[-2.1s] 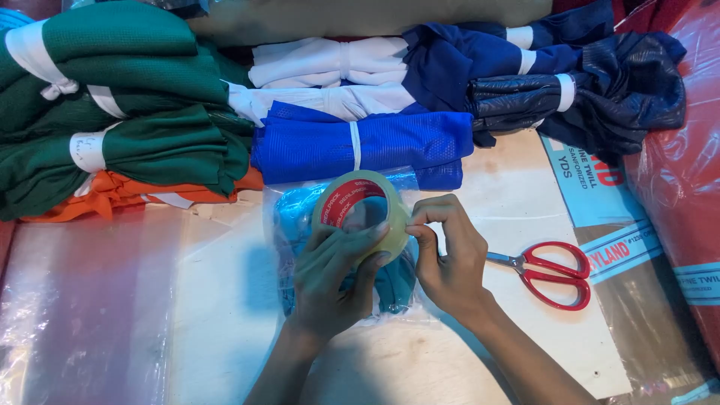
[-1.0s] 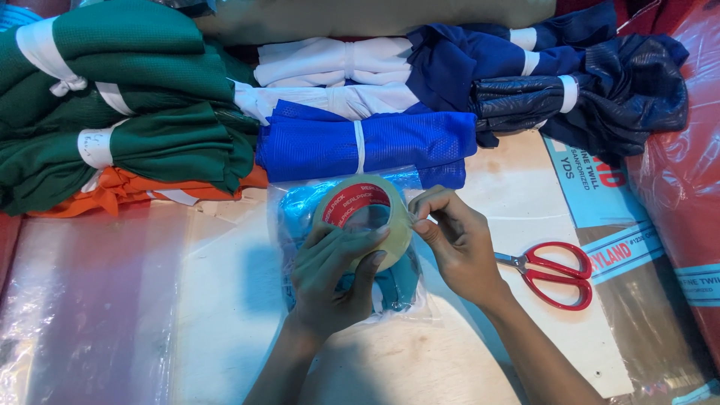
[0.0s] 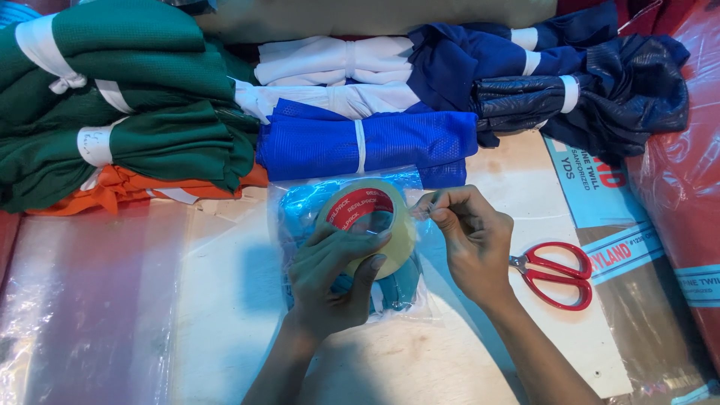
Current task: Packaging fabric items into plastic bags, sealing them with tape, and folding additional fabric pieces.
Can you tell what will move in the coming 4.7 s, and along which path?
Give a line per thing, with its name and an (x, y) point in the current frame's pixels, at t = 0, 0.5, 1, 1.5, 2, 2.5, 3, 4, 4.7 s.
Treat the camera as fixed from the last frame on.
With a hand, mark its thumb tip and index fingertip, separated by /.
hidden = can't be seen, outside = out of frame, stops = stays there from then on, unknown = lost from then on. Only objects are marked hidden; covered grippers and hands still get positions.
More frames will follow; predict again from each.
clear tape roll with red core: (367, 227) (369, 226) (370, 231) (392, 228) (392, 219) (391, 216) stops
red-handled scissors: (544, 272) (544, 272) (544, 272) (544, 272) (544, 272) (539, 269) (568, 268) (480, 199) (475, 186)
left hand: (385, 259)/(377, 235) (384, 257)/(374, 232) (397, 251)/(364, 187) (406, 235)/(407, 203) (401, 239)/(412, 171) (399, 230)/(412, 167) (397, 236)/(409, 170) (395, 238)/(409, 164) (394, 236)/(406, 164)
right hand: (432, 208)/(431, 207) (431, 196)/(434, 200) (421, 186)/(426, 181) (402, 155)/(412, 131) (394, 152)/(411, 121) (531, 272)/(532, 250) (588, 288)/(563, 247) (469, 246)/(468, 196) (461, 222)/(463, 196)

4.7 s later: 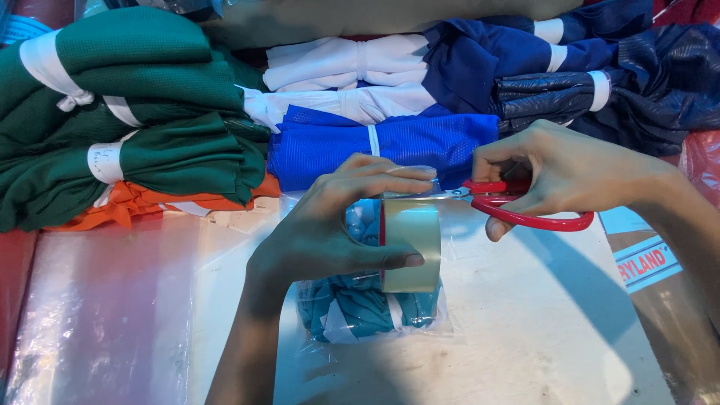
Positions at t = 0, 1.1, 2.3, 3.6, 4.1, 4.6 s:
clear tape roll with red core: (408, 244) (407, 243) (561, 188) (579, 194) stops
red-handled scissors: (502, 202) (537, 265) (553, 287) stops
cut strip of clear tape: hidden (398, 130) (427, 185) (563, 190) (449, 209) (470, 206)
left hand: (417, 263)/(429, 185) (417, 255)/(413, 133) (411, 189)/(453, 180) (403, 194)/(436, 153) (408, 245)/(432, 223) (413, 176)/(402, 167)
right hand: (486, 240)/(488, 211) (537, 279)/(540, 253) (540, 205)/(557, 182) (590, 179)/(577, 175) (443, 246)/(468, 206) (428, 253)/(476, 203)

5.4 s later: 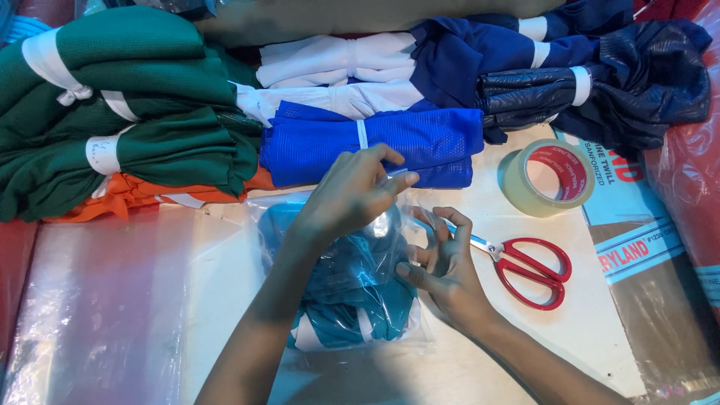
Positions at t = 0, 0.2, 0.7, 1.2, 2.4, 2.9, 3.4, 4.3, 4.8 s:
cut strip of clear tape: (433, 220) (433, 225) (436, 221) (447, 212) (441, 247) (413, 235) (413, 235) (413, 238) (407, 246)
left hand: (407, 175)/(400, 165) (405, 168)/(401, 178) (398, 158)/(398, 168) (400, 159)/(396, 164) (402, 234)/(410, 232) (397, 231)/(410, 230) (400, 237)/(411, 230) (404, 245)/(409, 231) (402, 236)/(409, 230)
right hand: (398, 268)/(438, 207) (400, 265)/(440, 210) (409, 260)/(445, 207) (412, 238)/(445, 200) (446, 218)/(438, 231) (413, 235)/(410, 253) (415, 237)/(412, 253) (419, 239)/(422, 229) (413, 271)/(408, 261)

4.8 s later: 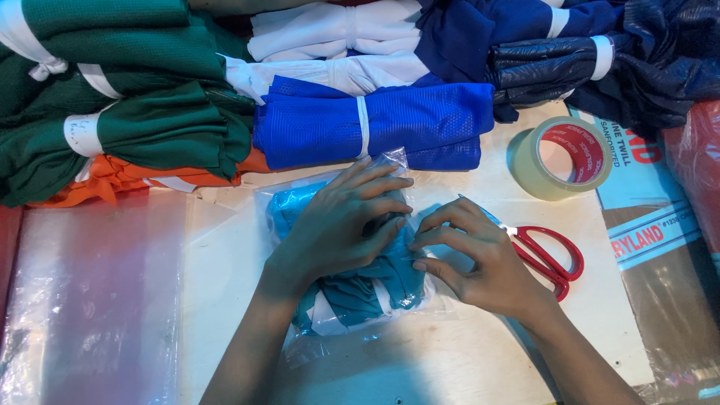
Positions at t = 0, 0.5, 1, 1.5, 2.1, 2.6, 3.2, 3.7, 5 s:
left hand: (405, 222)/(412, 216) (404, 221)/(411, 219) (404, 213)/(411, 217) (404, 213)/(411, 216) (403, 212)/(412, 217) (403, 211)/(410, 217) (405, 226)/(413, 217) (400, 222)/(411, 220) (415, 277)/(412, 219)
right hand: (417, 259)/(412, 249) (424, 232)/(419, 237) (422, 232)/(422, 235) (424, 233)/(422, 234) (422, 235)/(417, 241) (417, 243)/(414, 249) (417, 252)/(414, 258) (414, 258)/(408, 259) (414, 242)/(410, 244)

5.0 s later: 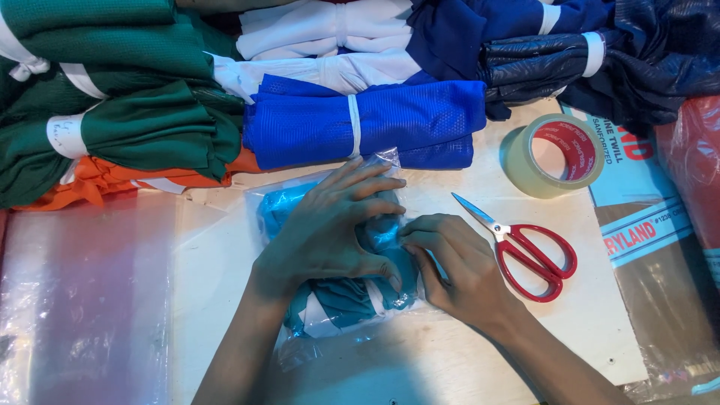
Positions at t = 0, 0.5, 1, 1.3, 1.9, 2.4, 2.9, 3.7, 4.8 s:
clear plastic bag of teal fabric: (338, 254) (337, 254) (336, 256) (336, 255) (336, 255) (337, 256) (341, 255) (416, 155) (380, 232)
left hand: (407, 277)/(403, 218) (400, 236)/(407, 212) (393, 230)/(406, 213) (404, 253)/(408, 213) (393, 221)/(406, 211) (392, 218)/(408, 206) (341, 164)/(366, 154) (318, 180)/(295, 171) (328, 164)/(336, 174)
right hand: (406, 241)/(401, 243) (403, 263)/(402, 246) (406, 266)/(405, 259) (411, 255)/(410, 252) (412, 271)/(403, 259) (414, 271)/(411, 271) (366, 339)/(368, 266) (494, 203)/(449, 170) (425, 138)/(428, 162)

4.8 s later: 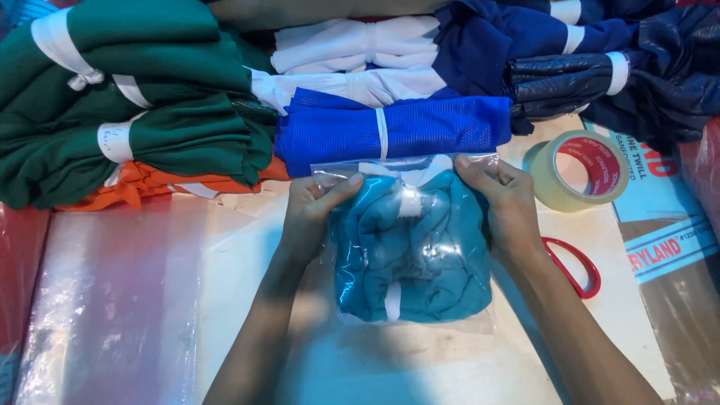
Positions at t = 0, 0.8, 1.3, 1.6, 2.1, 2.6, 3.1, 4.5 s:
clear plastic bag of teal fabric: (411, 241) (414, 250) (419, 248) (419, 251) (404, 241) (405, 241) (397, 240) (403, 190)
left hand: (362, 174)/(368, 184) (342, 162)/(362, 178) (338, 162)/(358, 165) (346, 167)/(364, 184) (322, 152)/(334, 178) (327, 147)/(339, 177) (321, 148)/(329, 168) (360, 182)/(332, 142)
right hand: (457, 151)/(458, 174) (481, 151)/(461, 166) (401, 176)/(407, 179) (372, 169)/(380, 176) (408, 162)/(417, 169) (438, 153)/(448, 163) (453, 150)/(451, 161) (456, 190)/(442, 158)

